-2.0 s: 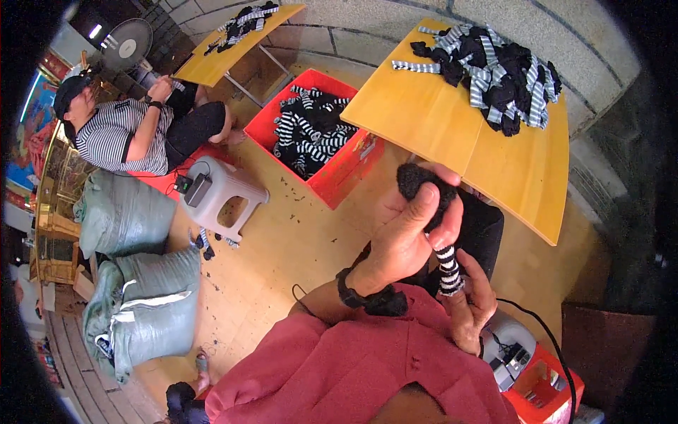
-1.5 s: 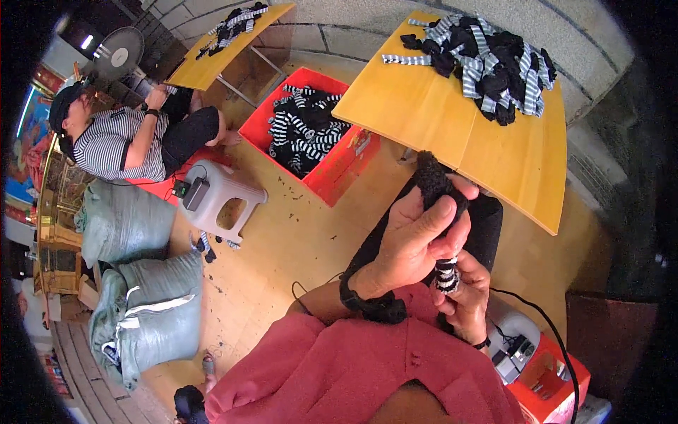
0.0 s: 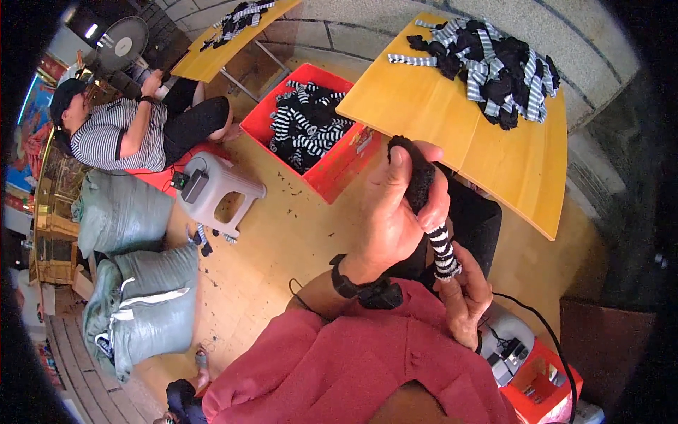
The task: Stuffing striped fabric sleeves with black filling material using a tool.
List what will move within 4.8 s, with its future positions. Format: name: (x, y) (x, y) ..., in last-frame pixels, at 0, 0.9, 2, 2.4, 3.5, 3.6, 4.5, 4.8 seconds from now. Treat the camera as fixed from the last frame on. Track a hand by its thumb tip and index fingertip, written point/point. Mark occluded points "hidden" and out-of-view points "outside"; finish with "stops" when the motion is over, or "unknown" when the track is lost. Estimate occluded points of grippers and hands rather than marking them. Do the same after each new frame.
striped fabric sleeve with black boot end: (428, 212) (424, 202) (445, 182) (451, 197) (449, 213) (445, 212) (439, 224) (432, 223)
left hand: (387, 151)/(435, 152) (383, 149)/(414, 138) (443, 140)/(437, 125) (453, 161)/(452, 151) (444, 185)/(426, 141) (435, 177)/(420, 144) (432, 184)/(431, 166) (431, 180)/(427, 166)
right hand: (446, 279)/(456, 249) (437, 264)/(444, 236) (470, 264)/(472, 245) (462, 262)/(468, 239) (453, 266)/(453, 231) (449, 265)/(454, 233) (444, 271)/(449, 243) (437, 278)/(429, 247)

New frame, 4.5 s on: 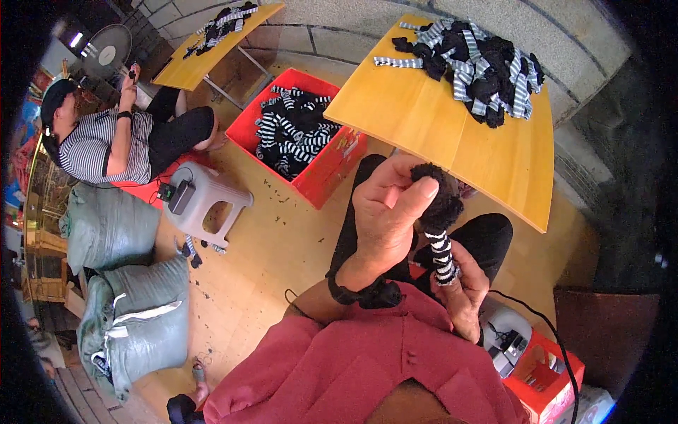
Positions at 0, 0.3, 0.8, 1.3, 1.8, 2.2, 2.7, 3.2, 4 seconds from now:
striped fabric sleeve with black boot end: (436, 225) (430, 225) (434, 208) (430, 205) (422, 214) (440, 209) (451, 225) (442, 226) (443, 228)
left hand: (431, 187)/(429, 168) (430, 182)/(424, 169) (425, 171)/(434, 163) (406, 155)/(427, 160) (422, 181)/(441, 190) (412, 175)/(432, 160) (446, 213)/(436, 198) (442, 200)/(424, 170) (440, 217)/(427, 214)
right hand: (442, 270)/(445, 243) (437, 278)/(426, 248) (442, 268)/(433, 242) (447, 270)/(452, 244) (439, 271)/(448, 243) (444, 267)/(448, 241) (448, 275)/(461, 252) (450, 274)/(454, 256) (454, 281)/(435, 256)

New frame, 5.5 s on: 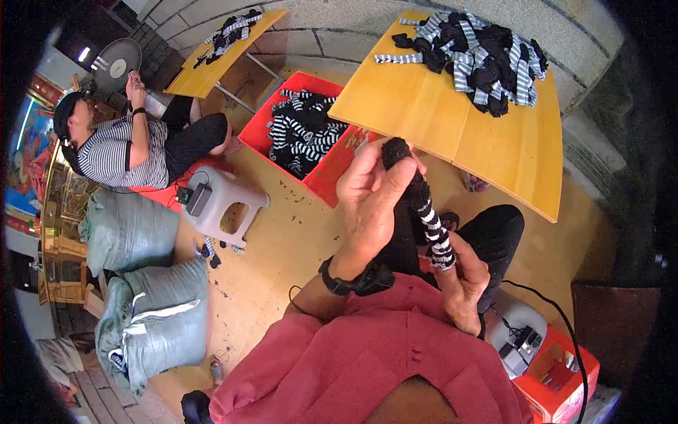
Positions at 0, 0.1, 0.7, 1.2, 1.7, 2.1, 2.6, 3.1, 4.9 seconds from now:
striped fabric sleeve with black boot end: (422, 202) (415, 200) (426, 221) (421, 212) (423, 212) (426, 218) (410, 198) (409, 212) (419, 251)
left hand: (411, 165)/(405, 144) (396, 157)/(395, 141) (415, 192)/(425, 187) (412, 172)/(403, 143) (404, 175)/(412, 171) (423, 187)/(423, 176) (377, 146)/(385, 141) (396, 180)/(389, 187) (386, 215)/(410, 216)
right hand: (441, 256)/(443, 234) (441, 258)/(443, 236) (439, 263)/(447, 235) (438, 264)/(442, 236) (449, 256)/(457, 230) (446, 262)/(435, 237) (443, 260)/(450, 233) (437, 257)/(441, 227) (440, 290)/(439, 267)

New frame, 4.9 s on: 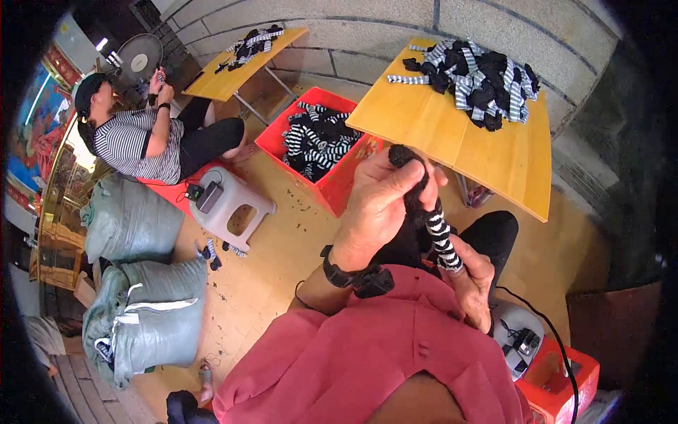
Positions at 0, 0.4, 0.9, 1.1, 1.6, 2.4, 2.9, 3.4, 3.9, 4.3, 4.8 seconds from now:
striped fabric sleeve with black boot end: (430, 210) (431, 208) (433, 195) (429, 193) (430, 206) (423, 185) (432, 167) (419, 176) (410, 164) (427, 169) (433, 165)
left hand: (410, 163)/(425, 169) (443, 180)/(447, 188) (410, 147)/(419, 132) (406, 142)/(417, 137) (429, 170)/(439, 180) (396, 146)/(387, 131) (419, 170)/(411, 156) (403, 150)/(425, 158) (384, 128)/(395, 126) (411, 153)/(406, 150) (422, 155)/(415, 152)
right hand: (446, 260)/(445, 236) (449, 264)/(432, 244) (446, 259)/(433, 242) (443, 259)/(433, 241) (441, 261)/(426, 246) (441, 254)/(440, 227) (446, 243)/(448, 213) (436, 243)/(440, 227) (433, 239)/(433, 217) (435, 237)/(441, 215) (443, 234)/(445, 202)

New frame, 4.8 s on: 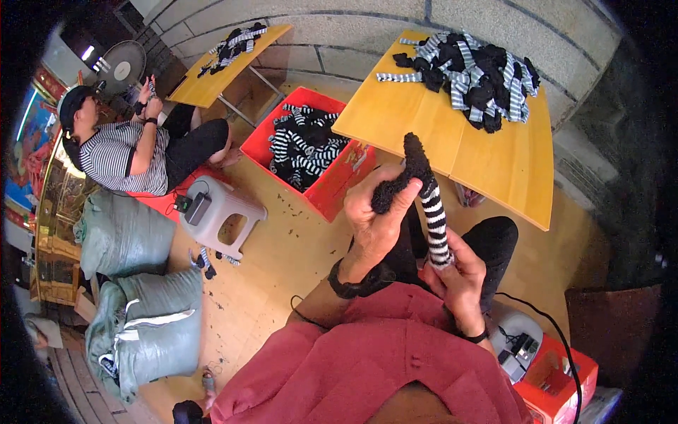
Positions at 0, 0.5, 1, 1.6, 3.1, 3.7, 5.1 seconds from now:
striped fabric sleeve with black boot end: (428, 189) (364, 136) (414, 178) (452, 211) (426, 203) (405, 176) (437, 187)
thin black rod tool: hidden (450, 208) (483, 140) (485, 145) (485, 145) (484, 146) hidden
left hand: (415, 181)/(407, 177) (338, 123)/(346, 120) (411, 151)/(414, 151) (456, 180)/(456, 180) (443, 188)/(440, 190) (397, 153)/(408, 150) (429, 170)/(430, 146)
right hand: (438, 262)/(440, 226) (468, 232)/(470, 225) (499, 167)/(502, 161) (475, 199)/(473, 196) (493, 163)/(494, 157) (501, 175)/(501, 174) (458, 253)/(458, 235)

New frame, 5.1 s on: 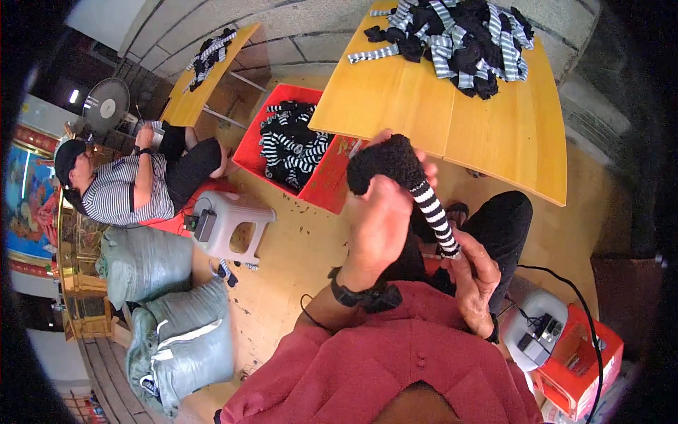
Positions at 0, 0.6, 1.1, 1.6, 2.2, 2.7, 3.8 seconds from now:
striped fabric sleeve with black boot end: (417, 187) (427, 196) (432, 190) (424, 195) (429, 201) (428, 200) (417, 217)
left hand: (394, 178)/(398, 142) (409, 181)/(392, 175) (407, 183)/(381, 166) (377, 171)/(371, 142) (402, 182)/(404, 158) (383, 168)/(382, 153) (376, 183)/(383, 173)
right hand: (456, 254)/(454, 235) (449, 265)/(449, 243) (454, 263)/(455, 238) (472, 259)/(468, 240) (472, 263)/(475, 235) (465, 270)/(469, 246) (453, 281)/(452, 260)

